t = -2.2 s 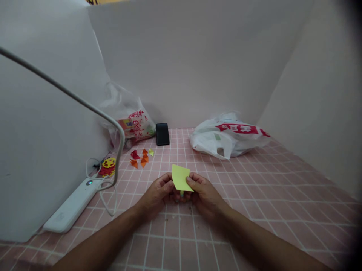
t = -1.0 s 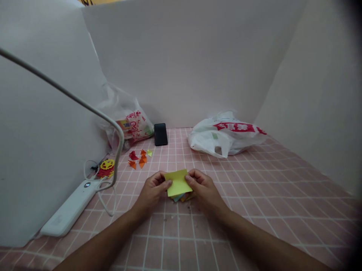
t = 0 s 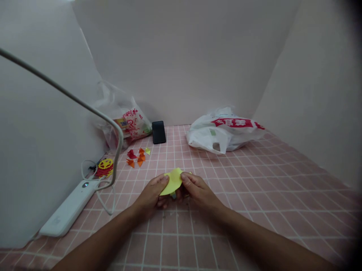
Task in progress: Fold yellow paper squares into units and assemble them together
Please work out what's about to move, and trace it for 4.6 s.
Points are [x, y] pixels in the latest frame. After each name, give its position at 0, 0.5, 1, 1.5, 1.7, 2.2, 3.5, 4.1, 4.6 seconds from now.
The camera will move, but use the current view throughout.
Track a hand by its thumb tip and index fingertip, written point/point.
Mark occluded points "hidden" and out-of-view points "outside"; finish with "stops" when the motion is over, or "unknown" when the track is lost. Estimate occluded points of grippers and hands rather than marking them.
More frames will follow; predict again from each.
left hand: [171, 175]/[172, 186] [174, 182]/[173, 169] [162, 171]/[161, 168] [166, 174]/[163, 168] [169, 175]/[165, 174] [172, 180]/[171, 179] [167, 178]/[168, 176] [161, 181]/[165, 180] [173, 182]/[171, 177]
right hand: [180, 174]/[179, 190] [181, 176]/[185, 184] [187, 171]/[188, 178] [188, 171]/[188, 176] [183, 172]/[183, 174] [177, 179]/[180, 183] [181, 183]/[179, 182] [183, 184]/[180, 184] [181, 187]/[179, 187]

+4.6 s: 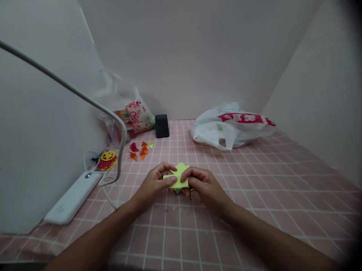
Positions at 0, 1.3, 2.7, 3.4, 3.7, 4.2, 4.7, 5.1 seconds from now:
yellow paper square: [176, 181] [178, 172] [176, 175] [177, 175] [176, 173] [176, 173] [177, 174] [176, 176]
left hand: [178, 177]/[175, 171] [179, 177]/[176, 172] [178, 175]/[174, 178] [177, 175]/[173, 178] [173, 172]/[166, 168] [170, 168]/[168, 171] [171, 170]/[170, 173] [176, 173]/[174, 176]
right hand: [186, 182]/[183, 182] [184, 173]/[186, 177] stops

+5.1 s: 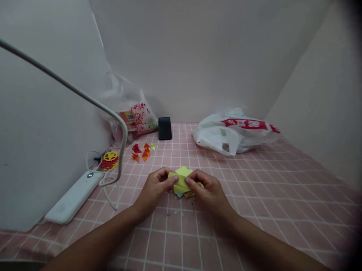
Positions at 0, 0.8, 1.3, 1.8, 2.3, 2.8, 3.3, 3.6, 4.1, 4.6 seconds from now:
yellow paper square: [179, 180] [178, 179] [178, 181] [179, 181] [182, 184] [183, 180] [182, 185] [183, 187] stops
left hand: [179, 176]/[177, 180] [178, 176]/[175, 183] [182, 182]/[179, 186] [183, 182]/[180, 184] [177, 175]/[176, 189] [182, 181]/[179, 187] [181, 179]/[176, 190] [181, 179]/[177, 191] [182, 180]/[175, 187] [178, 177]/[173, 183]

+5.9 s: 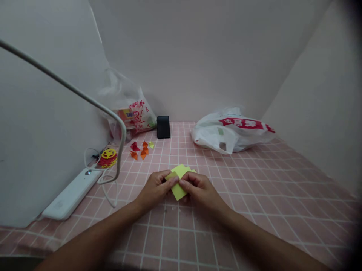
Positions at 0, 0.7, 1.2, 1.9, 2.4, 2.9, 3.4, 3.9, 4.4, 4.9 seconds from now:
yellow paper square: [176, 187] [173, 183] [175, 172] [177, 179] [178, 178] [179, 182] stops
left hand: [178, 176]/[174, 186] [166, 164]/[162, 178] [173, 172]/[170, 178] [176, 175]/[170, 183] [181, 181]/[173, 189] [175, 173]/[174, 183] [176, 175]/[175, 181] [176, 177]/[175, 179] [174, 178]/[172, 184] [173, 179]/[170, 185]
right hand: [178, 179]/[183, 187] [177, 184]/[183, 190] [184, 173]/[183, 184] [183, 173]/[188, 182] [184, 171]/[186, 180] [180, 177]/[180, 182] [180, 177]/[181, 182] [180, 177]/[182, 183] [179, 179]/[182, 185] [179, 179]/[182, 186]

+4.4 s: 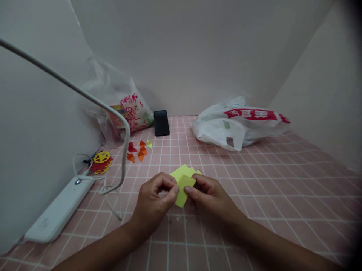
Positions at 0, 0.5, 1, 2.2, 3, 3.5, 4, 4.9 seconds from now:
yellow paper square: [184, 190] [184, 191] [183, 192] [184, 196] [182, 192] [178, 185] [181, 198] [183, 190]
left hand: [177, 186]/[175, 194] [176, 187]/[173, 195] [176, 187]/[173, 194] [185, 190]/[179, 194] [180, 186]/[174, 191] [177, 182]/[173, 193] [181, 184]/[175, 196] [180, 183]/[175, 191]
right hand: [183, 188]/[187, 194] [183, 188]/[187, 194] [183, 189]/[189, 196] [182, 188]/[187, 193] [182, 189]/[188, 201] [187, 181]/[193, 200] [180, 191]/[189, 202] [188, 178]/[190, 189]

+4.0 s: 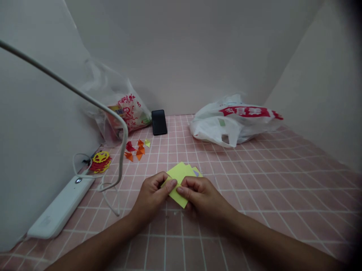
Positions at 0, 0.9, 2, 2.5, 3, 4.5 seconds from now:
yellow paper square: [176, 193] [179, 185] [176, 187] [178, 185] [180, 180] [182, 188]
left hand: [177, 180]/[171, 191] [176, 179]/[172, 187] [177, 178]/[173, 186] [177, 181]/[175, 190] [175, 177]/[174, 183] [176, 182]/[172, 180]
right hand: [176, 186]/[184, 197] [183, 174]/[186, 184] [180, 178]/[185, 185] [183, 175]/[188, 185] [184, 173]/[187, 176] [178, 184]/[186, 184]

